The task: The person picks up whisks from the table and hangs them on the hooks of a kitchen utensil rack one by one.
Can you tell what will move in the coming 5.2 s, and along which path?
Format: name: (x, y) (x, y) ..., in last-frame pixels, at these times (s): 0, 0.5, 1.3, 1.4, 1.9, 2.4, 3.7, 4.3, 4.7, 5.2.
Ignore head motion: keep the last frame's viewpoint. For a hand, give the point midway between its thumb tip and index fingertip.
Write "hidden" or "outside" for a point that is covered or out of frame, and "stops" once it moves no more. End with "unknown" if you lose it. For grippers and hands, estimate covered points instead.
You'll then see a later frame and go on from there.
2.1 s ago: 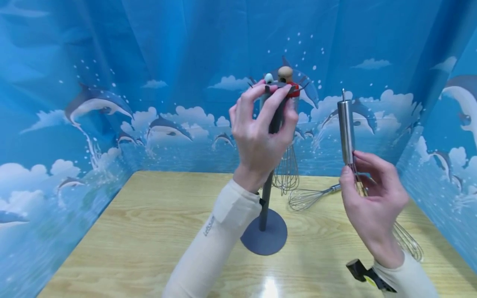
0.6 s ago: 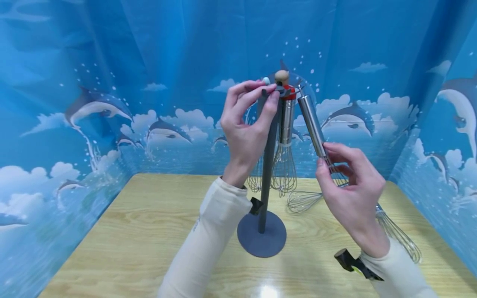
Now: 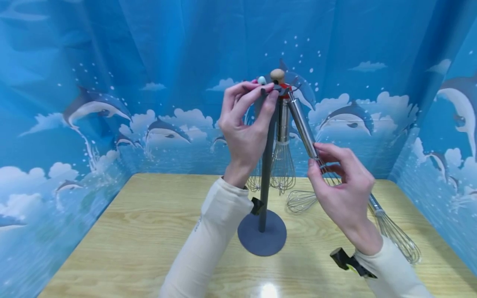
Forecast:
steel whisk with long handle: (312, 154) (303, 153) (289, 145) (288, 145) (288, 147) (285, 141) stops
small steel whisk with hanging loop: (307, 199) (307, 199) (307, 199) (307, 199) (307, 199) (307, 199) (307, 199) (325, 198) (331, 200) (350, 186)
left hand: (272, 91) (274, 91) (282, 93) (283, 93) (283, 95) (281, 97) (250, 92) (267, 92) stops
right hand: (314, 153) (303, 155) (288, 163) (287, 164) (286, 168) (300, 172) (312, 184) (313, 194) (321, 197) (334, 188)

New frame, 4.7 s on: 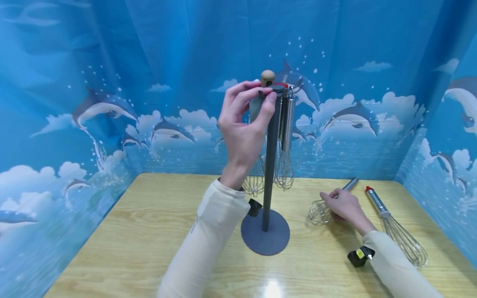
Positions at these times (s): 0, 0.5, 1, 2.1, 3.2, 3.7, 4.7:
small steel whisk with hanging loop: (333, 199) (350, 185) (358, 171) (335, 155) (318, 149) (312, 153) (285, 150)
left hand: (271, 94) (272, 94) (275, 93) (280, 94) (280, 96) (279, 95) (243, 91)
right hand: (325, 198) (338, 188) (349, 177) (331, 166) (316, 152) (307, 160) (289, 177)

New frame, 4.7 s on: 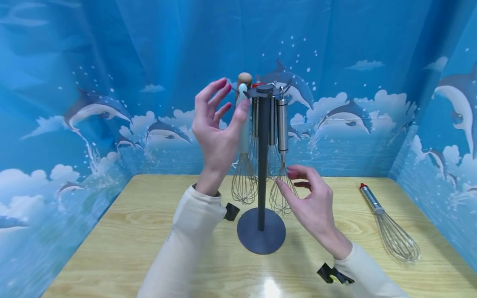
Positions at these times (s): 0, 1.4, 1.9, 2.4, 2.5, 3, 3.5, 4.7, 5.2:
large steel whisk with red cap: (385, 219) (383, 218) (383, 218) (383, 218) (383, 217) (374, 206) (359, 175) (337, 147) (319, 146)
left hand: (235, 91) (244, 95) (248, 96) (250, 98) (251, 98) (254, 98) (253, 98) (244, 103) (243, 104)
right hand: (283, 176) (375, 215) unknown

